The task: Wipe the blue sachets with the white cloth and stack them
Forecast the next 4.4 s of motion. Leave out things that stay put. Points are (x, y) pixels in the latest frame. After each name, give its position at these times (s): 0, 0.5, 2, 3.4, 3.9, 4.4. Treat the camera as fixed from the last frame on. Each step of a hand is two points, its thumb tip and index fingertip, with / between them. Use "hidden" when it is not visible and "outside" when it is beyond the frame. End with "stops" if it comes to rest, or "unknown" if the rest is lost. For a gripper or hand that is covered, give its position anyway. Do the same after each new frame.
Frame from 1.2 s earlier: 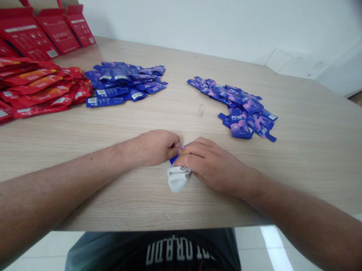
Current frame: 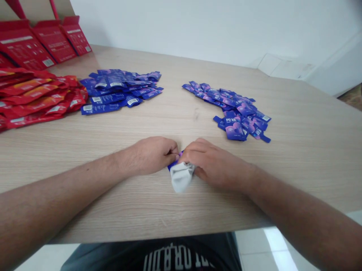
white cloth: (182, 176) (190, 169) (190, 163) (186, 179) (189, 155) (181, 172)
blue sachet: (176, 160) (182, 163) (180, 165) (180, 162) (183, 166) (178, 159)
right hand: (194, 165)/(183, 165) (198, 163)/(188, 163) (200, 160)/(191, 160) (197, 169)/(190, 171) (202, 157)/(194, 156) (197, 165)/(189, 167)

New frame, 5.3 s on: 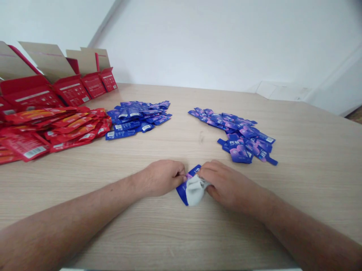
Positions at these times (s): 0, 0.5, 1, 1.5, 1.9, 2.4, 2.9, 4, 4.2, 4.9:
white cloth: (195, 190) (192, 182) (190, 208) (197, 184) (196, 179) (191, 185) (191, 207) (190, 207) (196, 177) (196, 180)
right hand: (205, 186)/(198, 187) (205, 182)/(199, 181) (203, 193)/(197, 195) (206, 182)/(200, 182) (206, 180)/(200, 180) (204, 184)/(198, 183) (202, 195)/(199, 197) (203, 194)/(198, 194) (207, 180)/(202, 178) (206, 182)/(201, 181)

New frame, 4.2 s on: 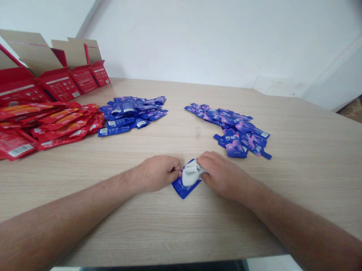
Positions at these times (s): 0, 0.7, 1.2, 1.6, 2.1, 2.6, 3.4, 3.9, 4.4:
white cloth: (191, 173) (192, 176) (186, 182) (186, 184) (189, 193) (191, 173) (195, 172) (193, 177) (191, 178)
blue sachet: (185, 183) (184, 182) (183, 179) (182, 176) (185, 178) (185, 183) (173, 146) hidden hidden
left hand: (179, 174)/(178, 178) (179, 174)/(177, 178) (178, 173)/(176, 177) (178, 174)/(176, 178) (180, 174)/(176, 179) (178, 173)/(177, 178) (164, 144)/(159, 150) unknown
right hand: (202, 176)/(198, 174) (202, 178)/(197, 177) (199, 181)/(195, 179) (199, 181)/(195, 181) (199, 187)/(194, 186) (202, 176)/(199, 175) (204, 173)/(202, 172) (203, 178)/(201, 177) (203, 179)/(200, 177)

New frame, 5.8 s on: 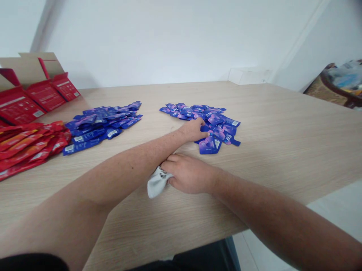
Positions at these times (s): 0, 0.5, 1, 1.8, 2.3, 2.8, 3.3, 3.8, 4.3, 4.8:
white cloth: (158, 182) (158, 183) (158, 189) (159, 195) (160, 193) (166, 185) (167, 170) (164, 171) (169, 169) (159, 178)
blue sachet: (209, 142) (205, 144) (184, 141) (158, 174) (157, 174) (157, 181) (161, 184) (161, 185) (162, 183) (158, 186)
left hand: (209, 134)/(204, 125) (209, 132)/(206, 126) (185, 124)/(186, 126) (157, 173)/(156, 162) (155, 169)/(153, 171) (156, 174)/(152, 178) stops
right hand: (171, 179)/(163, 175) (170, 179)/(164, 174) (170, 184)/(165, 182) (171, 192)/(167, 192) (172, 189)/(167, 189) (178, 182)/(171, 181) (176, 169)/(171, 168) (173, 172)/(170, 171) (179, 168)/(175, 167) (168, 175)/(165, 175)

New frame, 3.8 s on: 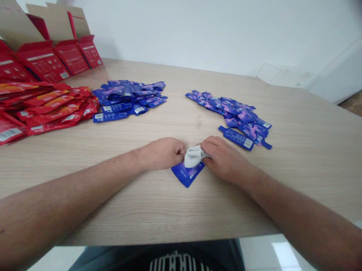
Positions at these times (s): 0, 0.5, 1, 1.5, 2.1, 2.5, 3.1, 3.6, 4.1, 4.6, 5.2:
white cloth: (193, 157) (198, 156) (189, 163) (187, 159) (185, 184) (184, 186) (189, 162) (186, 174) (186, 179) (190, 162) (186, 178)
blue sachet: (188, 169) (190, 168) (187, 170) (185, 170) (183, 163) (183, 162) (184, 169) (181, 164) (181, 163) (183, 169) (181, 163)
right hand: (204, 160)/(199, 159) (209, 157)/(205, 156) (199, 162)/(195, 161) (199, 157)/(196, 156) (194, 172)/(189, 173) (193, 173)/(187, 172) (198, 161)/(193, 159) (197, 165)/(192, 165) (196, 169)/(192, 168) (197, 162)/(194, 161) (197, 168)/(194, 167)

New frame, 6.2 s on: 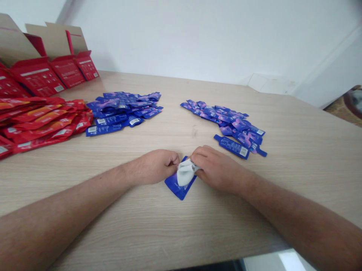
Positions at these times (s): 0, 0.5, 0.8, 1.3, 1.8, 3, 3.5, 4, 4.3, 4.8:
white cloth: (186, 172) (184, 176) (186, 172) (184, 175) (182, 195) (184, 193) (187, 179) (186, 168) (190, 169) (182, 185)
right hand: (195, 172)/(190, 171) (194, 173)/(191, 172) (194, 172)/(191, 171) (194, 174)/(191, 172) (192, 181)/(190, 181) (194, 181)/(192, 181) (196, 177)/(193, 176) (196, 171)/(191, 165) (196, 166)/(190, 164) (192, 174)/(185, 173)

